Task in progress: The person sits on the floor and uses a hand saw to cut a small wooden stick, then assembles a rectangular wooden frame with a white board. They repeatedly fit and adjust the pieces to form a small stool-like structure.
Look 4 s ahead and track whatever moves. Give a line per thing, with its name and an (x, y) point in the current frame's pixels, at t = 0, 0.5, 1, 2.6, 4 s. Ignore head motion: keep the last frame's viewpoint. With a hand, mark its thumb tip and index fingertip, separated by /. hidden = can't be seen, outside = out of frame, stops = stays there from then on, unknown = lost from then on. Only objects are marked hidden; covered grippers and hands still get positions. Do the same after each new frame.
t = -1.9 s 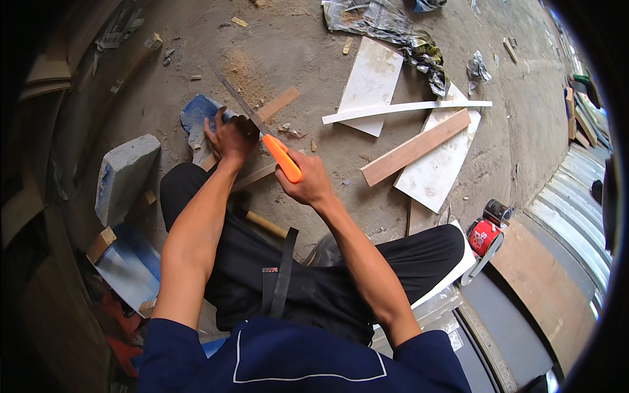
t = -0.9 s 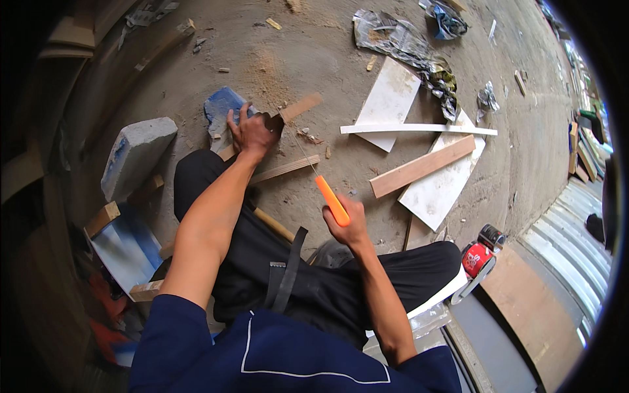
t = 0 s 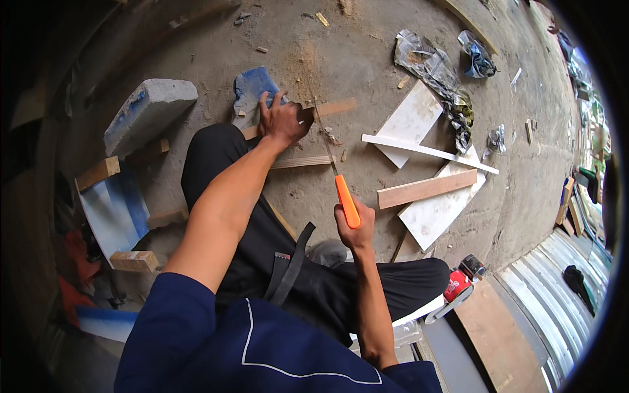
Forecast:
hand saw with orange handle: (339, 178) (339, 178) (327, 157) (319, 136) (338, 167)
left hand: (308, 117)/(297, 113) (311, 113)/(297, 111) (301, 113)/(293, 111) (293, 116)/(290, 114) (313, 115)/(299, 112)
right hand: (338, 208)/(343, 209) (336, 209)/(342, 209) (327, 192)/(332, 190) (317, 170)/(323, 163) (336, 196)/(340, 195)

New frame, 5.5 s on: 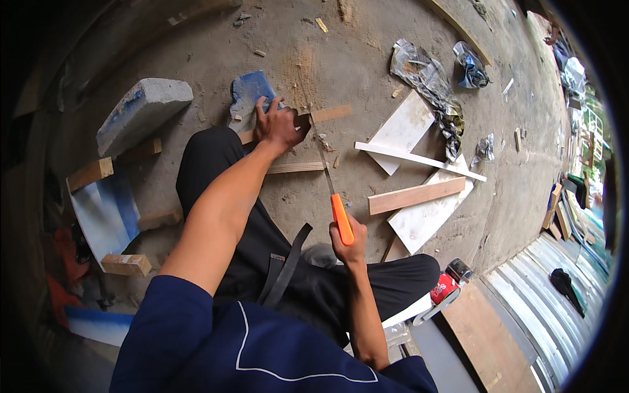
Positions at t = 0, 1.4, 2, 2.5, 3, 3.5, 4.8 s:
hand saw with orange handle: (335, 196) (330, 142) (339, 196) (329, 163) (331, 184) (337, 202) (338, 205)
thin brown wooden stick: (304, 119) (308, 115) (305, 119) (310, 132) (307, 120) stops
left hand: (302, 120)/(294, 116) (312, 122)/(298, 116) (307, 123)/(295, 117) (312, 132)/(301, 122) (296, 119)/(294, 116) stops
right hand: (331, 223)/(336, 222) (330, 179)/(333, 177) (334, 223)/(339, 225) (323, 193)/(327, 193) (327, 216)/(331, 217) (332, 224)/(336, 224) (333, 230)/(337, 231)

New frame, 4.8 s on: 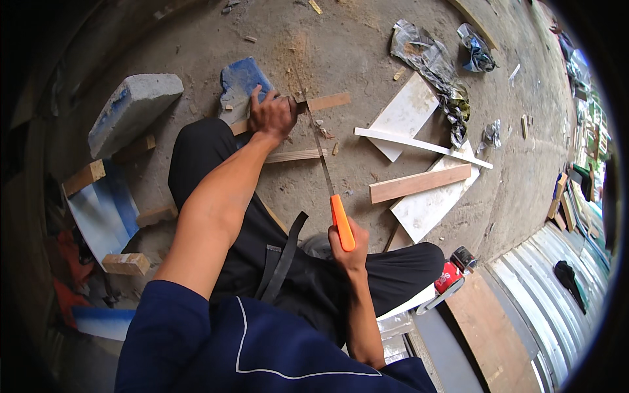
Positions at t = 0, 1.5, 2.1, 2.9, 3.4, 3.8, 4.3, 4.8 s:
hand saw with orange handle: (335, 197) (319, 163) (320, 176) (326, 169) (317, 149) (321, 151) (317, 148) (326, 182)
thin brown wooden stick: (300, 107) (297, 103) (295, 100) (289, 105) (293, 107) (291, 106) (290, 107) (286, 106)
left hand: (287, 104)/(286, 106) (285, 101)/(281, 102) (282, 101)/(277, 103) (269, 81)/(260, 86) (279, 84)/(272, 89) (283, 85)/(275, 97) (278, 86)/(273, 99) (271, 87)/(268, 98)
right hand: (329, 224)/(335, 225) (320, 198)/(323, 194) (316, 212)/(323, 202) (326, 203)/(331, 203) (317, 186)/(323, 185) (322, 185)/(326, 182) (318, 185)/(323, 181) (325, 217)/(329, 213)

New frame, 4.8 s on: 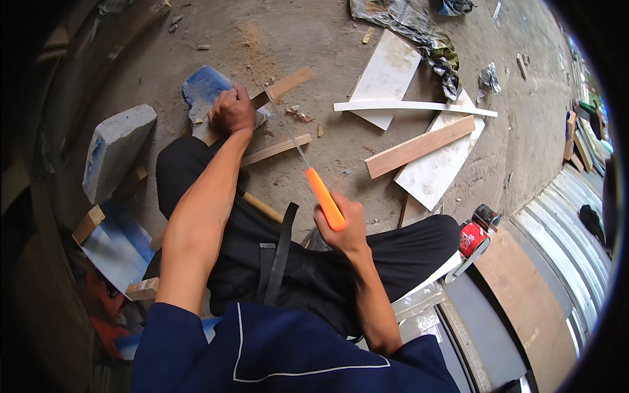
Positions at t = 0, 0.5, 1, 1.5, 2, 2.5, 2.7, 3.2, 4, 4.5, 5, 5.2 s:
hand saw with orange handle: (311, 172) (319, 182) (301, 140) (295, 134) (303, 155) (312, 173) (320, 160) (326, 161) (308, 159) (313, 168) (322, 146) (316, 163)
thin brown wooden stick: (259, 100) (260, 99) (266, 98) (266, 98) (266, 101) (261, 99) (262, 94) (265, 96) (259, 93) (268, 102) (255, 79) (261, 89)
left hand: (239, 86)/(240, 98) (237, 87)/(238, 97) (245, 85)/(244, 95) (246, 85)/(245, 93) (241, 88)/(242, 97) (239, 88)/(240, 98) (239, 84)/(241, 94) (242, 85)/(243, 95) (246, 106)/(244, 101) (252, 116)/(253, 110) (243, 101)/(242, 93) (249, 104)/(246, 96)
right hand: (317, 208)/(320, 203) (325, 215)/(330, 213) (307, 178)/(313, 175) (304, 171)/(309, 167) (310, 193)/(317, 191) (319, 214)/(326, 213) (329, 196)/(335, 197) (332, 195)/(339, 194) (315, 193)/(321, 190) (320, 202)/(325, 199) (331, 181)/(338, 180) (324, 201)/(332, 199)

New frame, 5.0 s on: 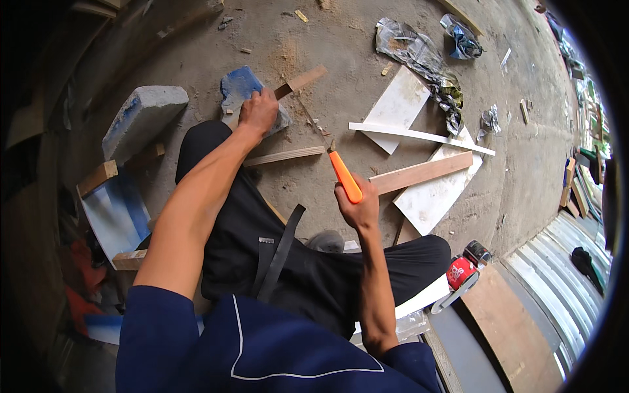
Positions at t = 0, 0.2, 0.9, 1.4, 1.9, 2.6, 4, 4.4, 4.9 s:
hand saw with orange handle: (333, 154) (326, 168) (335, 193) (333, 190) (322, 150) (313, 134) (327, 190) (328, 176) (323, 164)
thin brown wooden stick: (281, 92) (285, 102) (295, 114) (292, 113) (294, 113) (294, 112) (292, 114) (291, 110) (286, 103)
left hand: (267, 109)/(268, 103) (272, 114)/(271, 106) (283, 100)/(278, 109) (277, 101)/(275, 107) (283, 95)/(277, 107) (281, 99)/(277, 107) (276, 100)/(274, 107) (276, 97)/(273, 106) (270, 92)/(268, 99)
right hand: (337, 186)/(342, 186) (329, 203)/(335, 202) (335, 223)/(341, 223) (332, 226)/(340, 227) (321, 181)/(329, 183) (314, 166)/(321, 168) (323, 211)/(327, 212) (323, 196)/(327, 195) (324, 194)/(329, 193)

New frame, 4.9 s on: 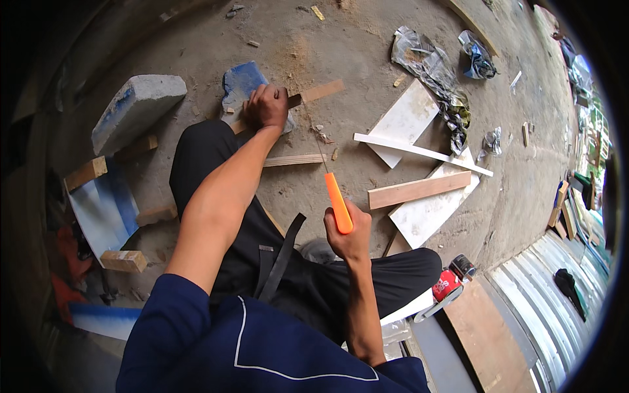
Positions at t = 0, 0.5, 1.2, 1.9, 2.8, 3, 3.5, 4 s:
hand saw with orange handle: (329, 176) (332, 178) (323, 164) (322, 167) (318, 168) (322, 173) (320, 160) (317, 157)
thin brown wooden stick: (294, 101) (295, 103) (301, 109) (298, 113) (290, 105) stops
left hand: (278, 87)/(275, 95) (280, 90)/(277, 97) (288, 97)/(283, 104) (285, 98)/(279, 107) (277, 92)/(272, 102) stops
right hand: (327, 207)/(333, 206) (329, 205)/(334, 204) (321, 200)/(326, 202) (317, 197)/(322, 197) (317, 209)/(324, 206) (320, 210)/(326, 206) (315, 204)/(324, 196) (317, 199)/(322, 194)

